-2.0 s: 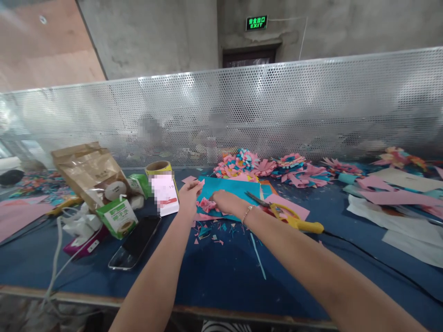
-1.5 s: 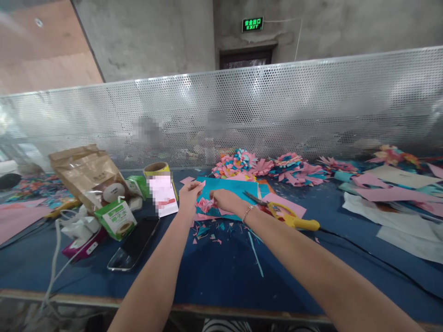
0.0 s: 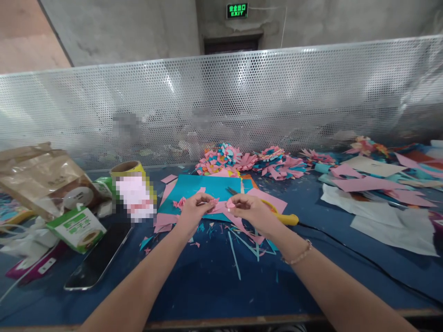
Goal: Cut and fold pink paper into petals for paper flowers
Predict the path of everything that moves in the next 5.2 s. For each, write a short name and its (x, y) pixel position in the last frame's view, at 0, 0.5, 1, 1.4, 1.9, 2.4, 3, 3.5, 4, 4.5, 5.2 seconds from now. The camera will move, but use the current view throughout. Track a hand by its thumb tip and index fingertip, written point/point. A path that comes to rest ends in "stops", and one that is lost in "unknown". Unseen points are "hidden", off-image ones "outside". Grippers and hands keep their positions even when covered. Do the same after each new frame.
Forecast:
chain of pink paper petals: (215, 201) (220, 204) (221, 205) (222, 204) (222, 204) stops
left hand: (218, 202)/(215, 200) (223, 206)/(220, 204) (224, 206)/(221, 205) (225, 207)/(220, 205) (225, 207)/(221, 205) (224, 206)/(221, 205) (224, 206)/(221, 205) (226, 208)/(224, 207) (228, 209)/(226, 206) (226, 208)/(226, 204) (230, 210)/(228, 207)

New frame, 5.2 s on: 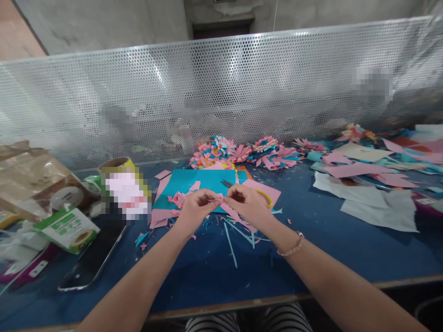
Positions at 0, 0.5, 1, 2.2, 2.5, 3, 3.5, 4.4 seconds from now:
yellow hot glue gun: (321, 215) (321, 215) (321, 215) (321, 215) (321, 215) (321, 215) (310, 208) hidden
chain of pink paper petals: (219, 197) (219, 197) (219, 197) (216, 197) (211, 199) (217, 196) (214, 196) (207, 198)
left hand: (223, 202)/(221, 199) (221, 200)/(220, 198) (217, 198)/(215, 196) (214, 194)/(212, 187) (200, 185)/(203, 184) (218, 197)/(216, 199) (215, 195)/(211, 198) (213, 200)/(208, 198)
right hand: (225, 198)/(229, 202) (226, 197)/(228, 197) (227, 198)/(228, 195) (224, 199)/(225, 199) (227, 198)/(228, 196) (236, 194)/(233, 190) (320, 217)/(313, 215) unknown

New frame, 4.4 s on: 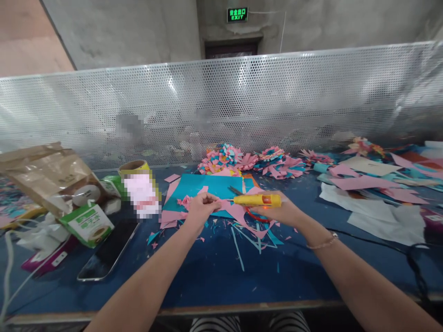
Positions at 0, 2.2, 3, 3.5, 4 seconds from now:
chain of pink paper petals: (217, 201) (179, 187) (202, 191) (215, 198) (219, 198)
left hand: (222, 203)/(218, 201) (183, 185)/(178, 186) (206, 191)/(200, 192) (219, 199)/(213, 198) (221, 200)/(218, 197)

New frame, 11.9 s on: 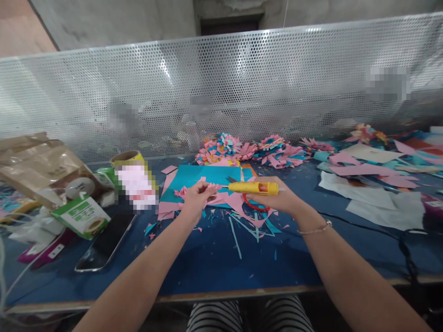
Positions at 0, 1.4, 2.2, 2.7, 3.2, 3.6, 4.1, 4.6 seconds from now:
yellow hot glue gun: hidden (258, 194) (281, 200) stops
chain of pink paper petals: (214, 187) (175, 172) (169, 173) (175, 174) (210, 188) (214, 188) stops
small pink paper petal: hidden hidden hidden (195, 189) (226, 188) stops
left hand: (218, 187)/(212, 188) (182, 169)/(178, 172) (174, 171)/(170, 175) (180, 171)/(177, 175) (218, 188)/(213, 189) (220, 188)/(215, 190) (221, 189)/(214, 190) (221, 190)/(213, 193)

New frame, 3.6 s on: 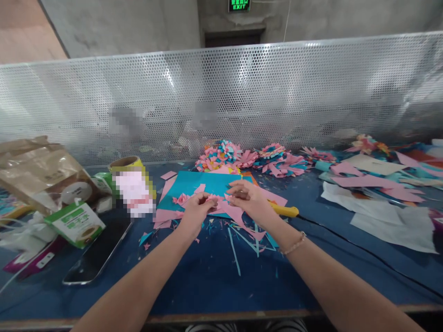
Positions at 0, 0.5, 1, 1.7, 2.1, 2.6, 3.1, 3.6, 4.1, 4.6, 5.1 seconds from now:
right hand: (229, 199)/(229, 189) (229, 197)/(230, 196) (227, 201)/(231, 199) (227, 201)/(232, 199) (228, 201)/(232, 199) (228, 201)/(234, 200) (228, 201)/(232, 200) (230, 200)/(234, 199) (230, 199)/(234, 199) (230, 198)/(237, 193) (230, 199)/(234, 190)

